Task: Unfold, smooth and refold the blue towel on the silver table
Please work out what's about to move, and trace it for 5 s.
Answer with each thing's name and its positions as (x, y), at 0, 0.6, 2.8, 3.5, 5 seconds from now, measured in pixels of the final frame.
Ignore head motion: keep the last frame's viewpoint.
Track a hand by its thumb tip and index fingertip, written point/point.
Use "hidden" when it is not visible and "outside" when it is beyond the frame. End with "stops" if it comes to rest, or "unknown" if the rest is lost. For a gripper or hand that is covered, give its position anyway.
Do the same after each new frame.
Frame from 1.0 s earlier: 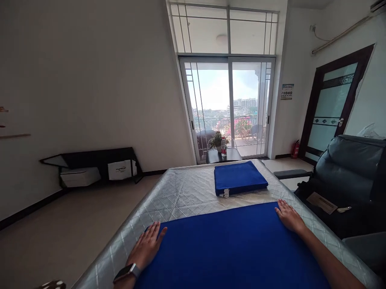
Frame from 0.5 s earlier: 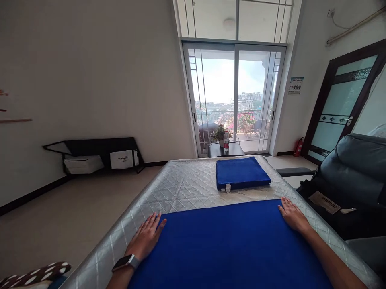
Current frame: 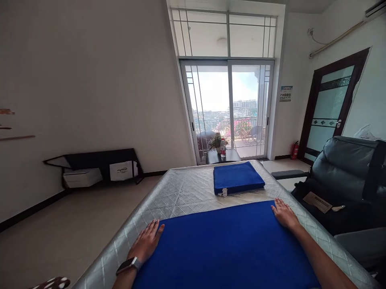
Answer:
left hand: (160, 229)/(159, 221) (165, 225)/(164, 216) (160, 227)/(155, 221) (226, 242)/(223, 227) unknown
right hand: (273, 208)/(275, 200) (272, 206)/(272, 198) (273, 208)/(276, 200) (222, 243)/(222, 226) (268, 241)/(264, 226)

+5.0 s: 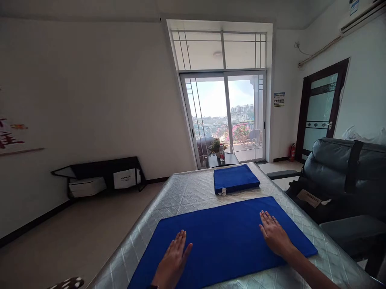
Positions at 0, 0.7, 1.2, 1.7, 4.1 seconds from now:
right hand: (259, 226)/(257, 216) (244, 242)/(245, 227) (289, 242)/(286, 227) (269, 231)/(268, 219) (245, 213)/(244, 205)

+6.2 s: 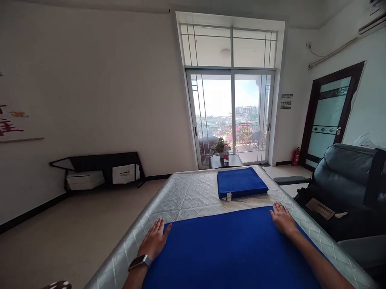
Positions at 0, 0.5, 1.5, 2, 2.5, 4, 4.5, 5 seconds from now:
left hand: (171, 225)/(166, 219) (230, 225)/(230, 216) (166, 233)/(171, 225) (163, 235)/(169, 227) (186, 222)/(187, 214) (207, 224)/(208, 216) (175, 232)/(183, 221) (168, 230)/(170, 222)
right hand: (271, 213)/(273, 204) (232, 225)/(229, 215) (276, 215)/(277, 207) (276, 214)/(278, 206) unknown

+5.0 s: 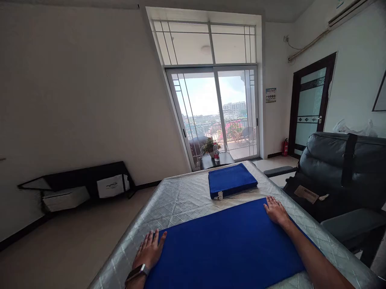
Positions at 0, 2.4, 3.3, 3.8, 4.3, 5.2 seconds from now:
left hand: (157, 240)/(160, 232) (190, 263)/(187, 246) (214, 274)/(209, 251) unknown
right hand: (266, 206)/(267, 198) (257, 231)/(254, 218) (239, 256)/(239, 236) (293, 239)/(290, 225) (284, 237)/(280, 224) (246, 255)/(244, 235)

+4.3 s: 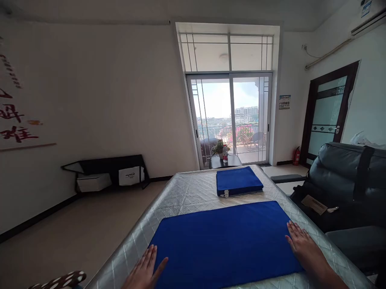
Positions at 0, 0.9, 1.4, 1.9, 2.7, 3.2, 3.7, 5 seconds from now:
left hand: (170, 267)/(176, 246) (211, 261)/(209, 241) unknown
right hand: (285, 237)/(282, 226) (247, 247)/(247, 230) (292, 246)/(290, 232) (238, 226)/(238, 215) (245, 222)/(248, 211) (275, 220)/(276, 214) (238, 212)/(239, 205) (269, 207)/(270, 200)

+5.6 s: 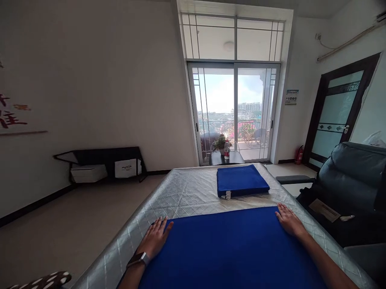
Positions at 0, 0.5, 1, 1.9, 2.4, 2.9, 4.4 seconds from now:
right hand: (278, 215)/(278, 205) (279, 215)/(279, 206) (228, 224)/(227, 213) (260, 219)/(261, 209) (278, 216)/(277, 207) (274, 215)/(272, 204) (289, 251)/(286, 231)

